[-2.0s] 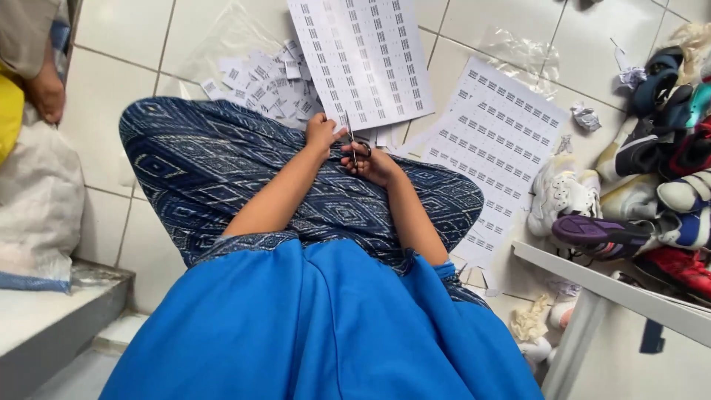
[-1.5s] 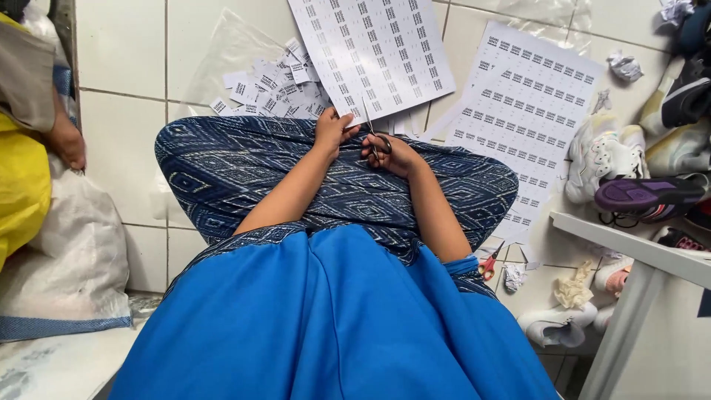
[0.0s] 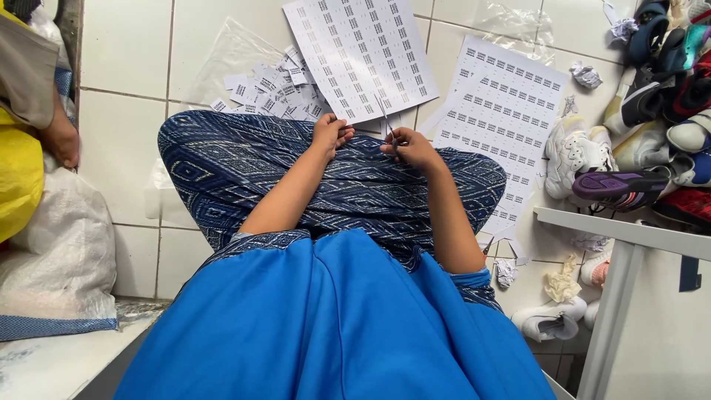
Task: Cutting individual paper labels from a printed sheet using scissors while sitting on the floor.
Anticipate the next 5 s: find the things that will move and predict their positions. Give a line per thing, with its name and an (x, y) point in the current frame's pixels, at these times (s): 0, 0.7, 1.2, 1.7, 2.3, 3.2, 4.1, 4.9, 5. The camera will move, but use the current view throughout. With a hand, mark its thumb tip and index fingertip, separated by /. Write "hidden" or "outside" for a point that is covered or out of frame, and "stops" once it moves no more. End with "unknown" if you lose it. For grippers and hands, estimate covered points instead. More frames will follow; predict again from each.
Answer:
white printed label sheet: (360, 53) (364, 54) (360, 63) (360, 74) (355, 84) (352, 69) stops
black-handled scissors: (390, 128) (376, 145) (374, 142) (368, 144) (361, 153) (363, 146) (360, 148) (362, 154) (362, 154)
left hand: (344, 120)/(342, 117) (345, 116)/(341, 109) (343, 123)/(342, 115) (346, 120)/(343, 117) (335, 122)/(335, 119) (340, 128)/(337, 124) (340, 131)/(337, 127) (343, 138)/(342, 134) (342, 138)/(342, 134)
right hand: (379, 151)/(384, 141) (366, 147)/(369, 154) (365, 141)/(367, 151) (358, 140)/(358, 151) (351, 152)/(349, 159) (354, 145)/(353, 150) (350, 149)/(351, 153) stops

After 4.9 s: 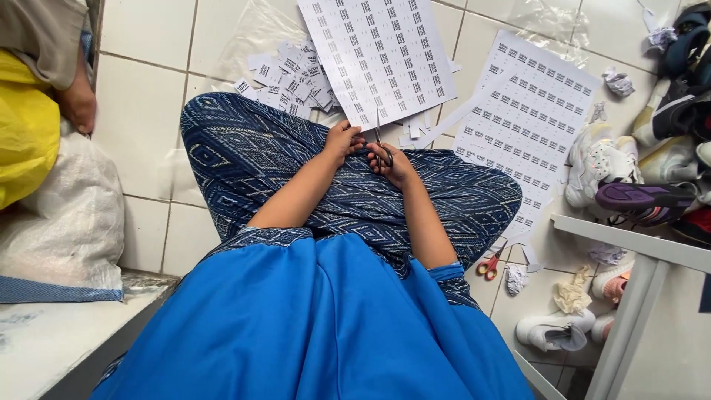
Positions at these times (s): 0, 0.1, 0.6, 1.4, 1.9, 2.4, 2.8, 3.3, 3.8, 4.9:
white printed label sheet: (377, 56) (377, 56) (379, 49) (378, 62) (378, 65) (378, 65) (375, 61) (372, 63) (375, 73) (377, 82)
left hand: (360, 127)/(360, 123) (360, 127)/(360, 123) (359, 126)/(358, 123) (359, 124)/(357, 115) (358, 118)/(356, 114) (360, 120)/(356, 112) (360, 117)/(353, 110) (359, 118)/(354, 111) (362, 124)/(359, 117) (360, 126)/(358, 115)

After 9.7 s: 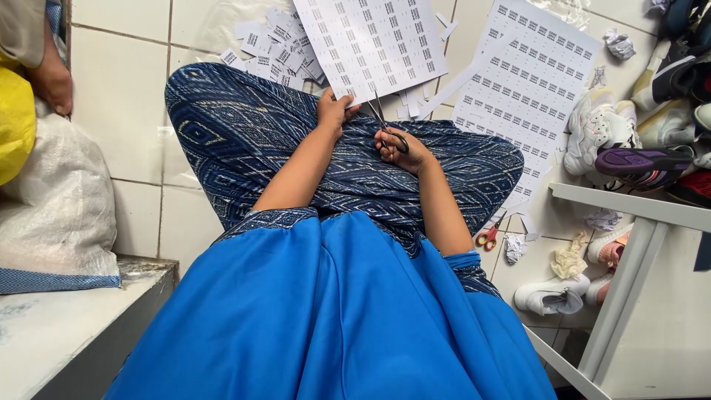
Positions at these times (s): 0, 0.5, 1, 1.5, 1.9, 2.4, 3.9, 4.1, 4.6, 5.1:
white printed label sheet: (370, 40) (372, 41) (372, 44) (375, 43) (375, 44) (376, 44) (378, 43) (381, 45) (382, 54) (384, 58)
black-handled scissors: (386, 128) (380, 128) (379, 117) (378, 115) (378, 115) (379, 115) (381, 118) stops
left hand: (350, 95)/(343, 88) (347, 93)/(339, 85) (357, 95)/(346, 86) (361, 96)/(350, 87) (362, 97)/(351, 88) (364, 97)/(353, 88) (368, 100)/(358, 91) (368, 101)/(358, 92) (367, 104)/(357, 96) (367, 105)/(356, 98)
right hand: (379, 133)/(375, 136) (372, 134)/(373, 136) (368, 122)/(369, 122) (370, 117)/(368, 119) (370, 117)/(366, 119) (372, 114)/(366, 117) (371, 119)/(369, 119) stops

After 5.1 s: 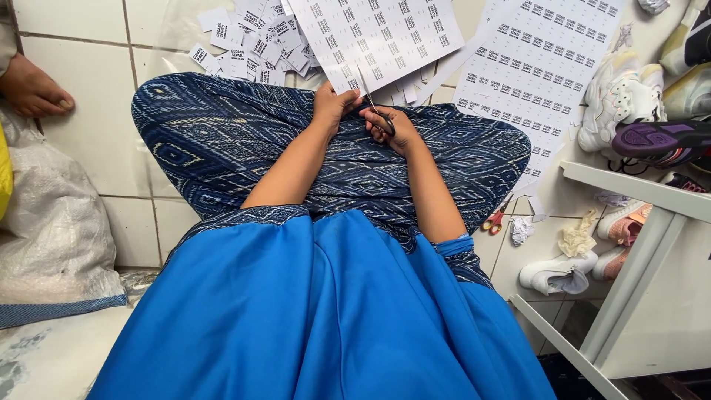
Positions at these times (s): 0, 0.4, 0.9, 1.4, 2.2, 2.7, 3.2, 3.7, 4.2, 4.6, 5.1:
left hand: (359, 90)/(347, 82) (358, 90)/(347, 81) (358, 90)/(347, 81) (359, 88)/(348, 79) (359, 89)/(348, 78) (362, 89)/(349, 79) (364, 91)/(351, 80) (365, 91)/(352, 81) (365, 90)/(353, 80) (349, 69)/(351, 72) (349, 73)/(351, 72)

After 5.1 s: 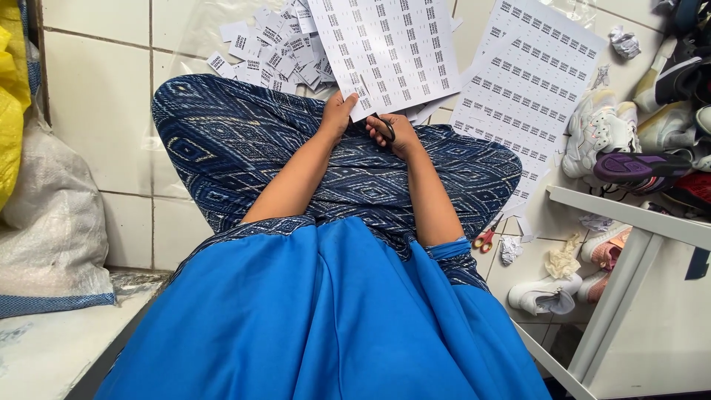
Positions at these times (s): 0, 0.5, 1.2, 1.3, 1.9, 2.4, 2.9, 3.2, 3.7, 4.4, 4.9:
white printed label sheet: (384, 48) (383, 46) (375, 47) (375, 49) (373, 49) (374, 49) (375, 49) (375, 50) (379, 50) (373, 34) (373, 32)

